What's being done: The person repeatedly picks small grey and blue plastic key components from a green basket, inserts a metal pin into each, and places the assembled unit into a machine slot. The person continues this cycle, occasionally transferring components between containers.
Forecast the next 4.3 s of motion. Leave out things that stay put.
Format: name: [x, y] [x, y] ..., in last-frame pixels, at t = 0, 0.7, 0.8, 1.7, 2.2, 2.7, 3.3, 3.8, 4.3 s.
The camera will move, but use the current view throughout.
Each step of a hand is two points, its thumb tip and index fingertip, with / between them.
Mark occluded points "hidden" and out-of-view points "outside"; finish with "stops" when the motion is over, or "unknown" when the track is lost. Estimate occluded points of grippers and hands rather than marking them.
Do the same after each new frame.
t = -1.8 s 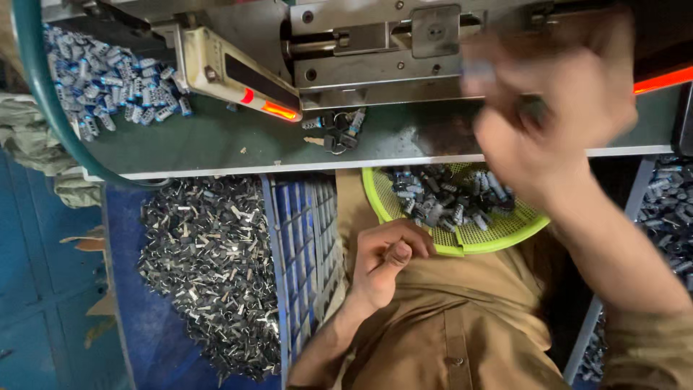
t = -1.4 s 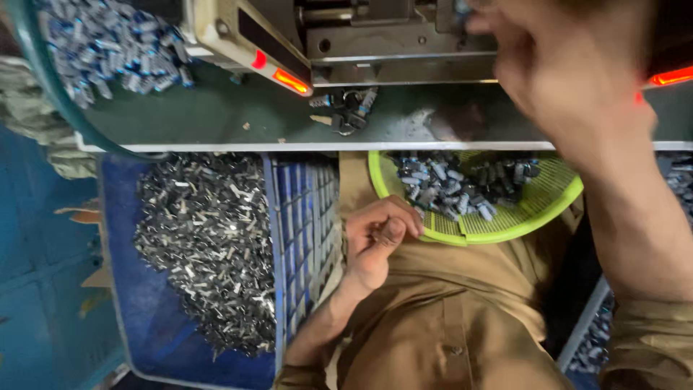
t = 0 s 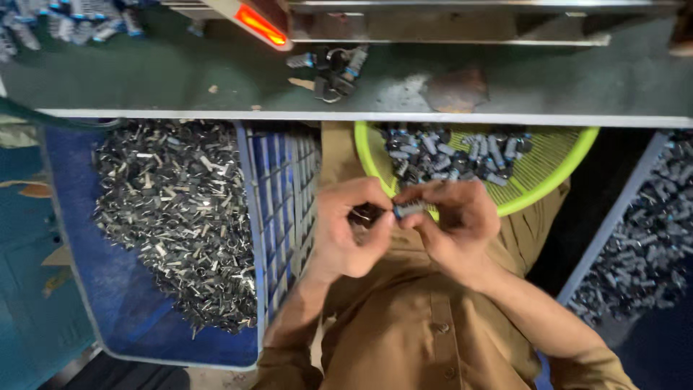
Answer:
grey and blue lock cylinder: [409, 209] [484, 154] [521, 48] hidden hidden hidden hidden hidden hidden
grey and blue lock cylinder: hidden hidden hidden hidden [474, 195] [473, 207] [483, 190] [518, 129] hidden
black-headed key: hidden hidden hidden hidden [459, 197] [456, 213] [426, 236] hidden hidden
left hand: [394, 219]/[385, 218] [328, 205]/[363, 211] [406, 177]/[408, 174] [420, 163]/[430, 128] [458, 200]/[458, 187] [464, 212]/[466, 205] [451, 222]/[446, 224] [405, 203]/[413, 208] [392, 205]/[388, 181]
right hand: [412, 219]/[437, 209] [490, 139]/[501, 145] [492, 65]/[505, 71] unknown

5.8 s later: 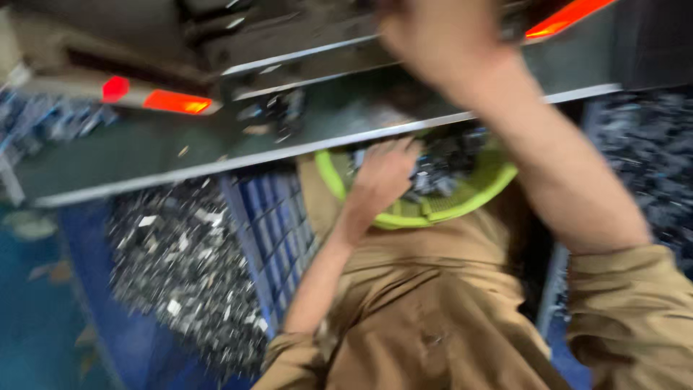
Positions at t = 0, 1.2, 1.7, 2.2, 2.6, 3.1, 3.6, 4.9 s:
left hand: [403, 171]/[413, 150] [388, 163]/[392, 152] [388, 176]/[390, 173] [350, 187]/[370, 194] [345, 191]/[359, 199] [346, 196]/[358, 204] [382, 201]/[371, 187] [415, 168]/[406, 160]
right hand: [380, 23]/[359, 7] [388, 168]/[383, 149] [378, 183]/[386, 176] outside outside outside [421, 181]/[417, 171] [390, 6]/outside

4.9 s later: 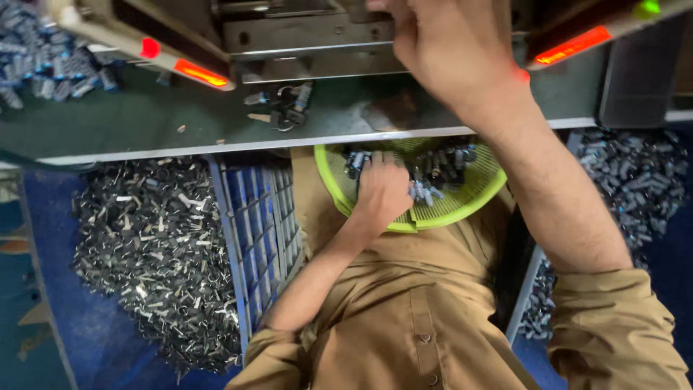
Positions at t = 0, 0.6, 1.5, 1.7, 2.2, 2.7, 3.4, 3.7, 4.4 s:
grey and blue lock cylinder: hidden [423, 203] [438, 204] [446, 185] hidden hidden hidden hidden hidden
grey and blue lock cylinder: hidden hidden hidden hidden [371, 198] [405, 194] [431, 194] [434, 174] hidden
black-headed key: hidden hidden hidden hidden hidden [374, 206] [418, 209] hidden hidden
left hand: [409, 181]/[401, 172] [413, 205]/[414, 183] [422, 214]/[414, 208] [383, 204]/[380, 195] [341, 214]/[357, 225] [391, 204]/[389, 193] [400, 213]/[419, 194] [270, 282]/[240, 265] [426, 195]/[439, 185]
right hand: [416, 18]/[382, 4] [429, 216]/[425, 194] [442, 195]/[451, 187] [452, 177]/[449, 173] unknown

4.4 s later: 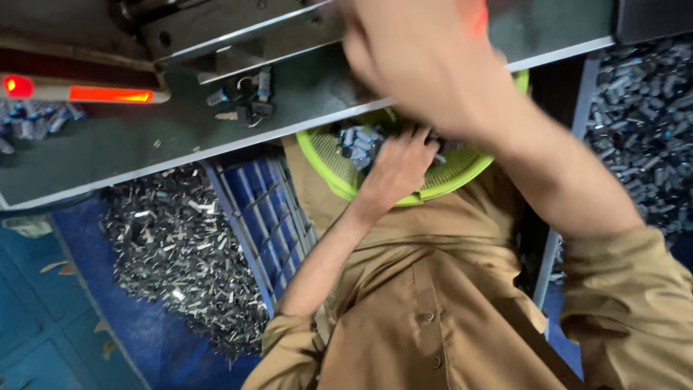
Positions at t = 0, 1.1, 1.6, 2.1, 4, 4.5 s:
left hand: [421, 158]/[434, 144] [377, 186]/[383, 182] [353, 222]/[372, 231] [356, 210]/[371, 220] [410, 171]/[402, 146] [379, 177]/[398, 147]

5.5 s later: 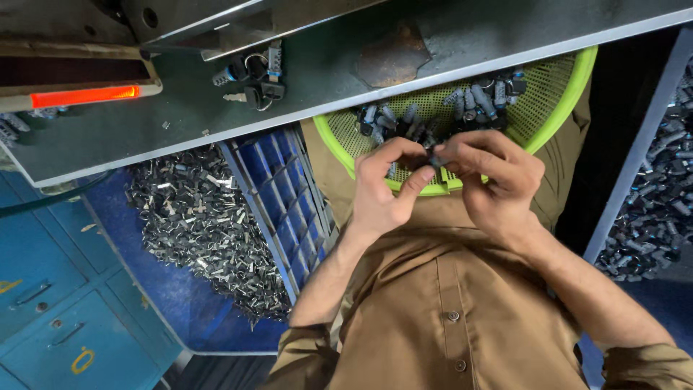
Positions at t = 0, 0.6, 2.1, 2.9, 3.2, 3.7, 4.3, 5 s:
grey and blue lock cylinder: [437, 160] [414, 186] [437, 136] hidden hidden hidden hidden hidden
black-headed key: [417, 163] [399, 211] hidden hidden hidden hidden hidden hidden
grey and blue lock cylinder: hidden hidden hidden hidden [423, 162] [431, 163] [446, 53] outside
black-headed key: hidden hidden hidden hidden hidden [405, 182] [369, 195] hidden
left hand: [432, 169]/[423, 155] [351, 213]/[367, 213] [301, 249]/[313, 243] [388, 140]/[384, 125] [425, 169]/[404, 155] [398, 185]/[396, 170] [367, 199]/[372, 188] [360, 196]/[370, 198]
right hand: [466, 153]/[445, 141] [419, 187]/[441, 171] [442, 145]/[454, 132] [395, 48]/[367, 32] [431, 159]/[420, 143] [434, 166]/[455, 155] [430, 49]/[467, 18] [403, 172]/[396, 137]

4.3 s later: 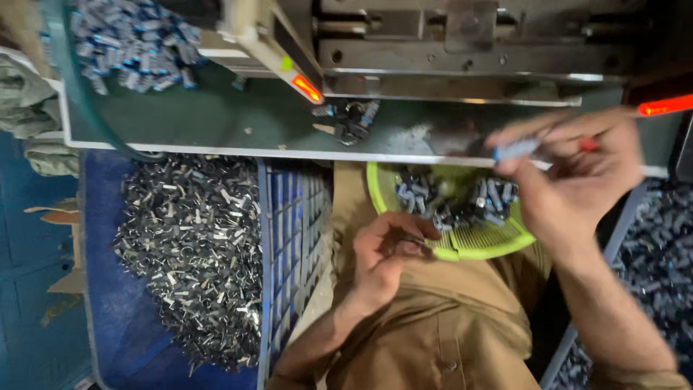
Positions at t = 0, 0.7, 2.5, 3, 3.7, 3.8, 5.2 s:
grey and blue lock cylinder: [515, 149] [487, 16] hidden hidden hidden hidden hidden
grey and blue lock cylinder: hidden hidden hidden [505, 237] [498, 228] [503, 207] hidden
black-headed key: hidden hidden hidden [492, 234] [451, 231] [435, 223] hidden
left hand: [415, 243]/[418, 236] [420, 236]/[420, 243] [477, 217]/[470, 210] [489, 244]/[496, 224] [449, 235]/[458, 226] [443, 228]/[449, 215] [444, 258]/[454, 242]
right hand: [512, 143]/[551, 132] [453, 227]/[457, 198] unknown

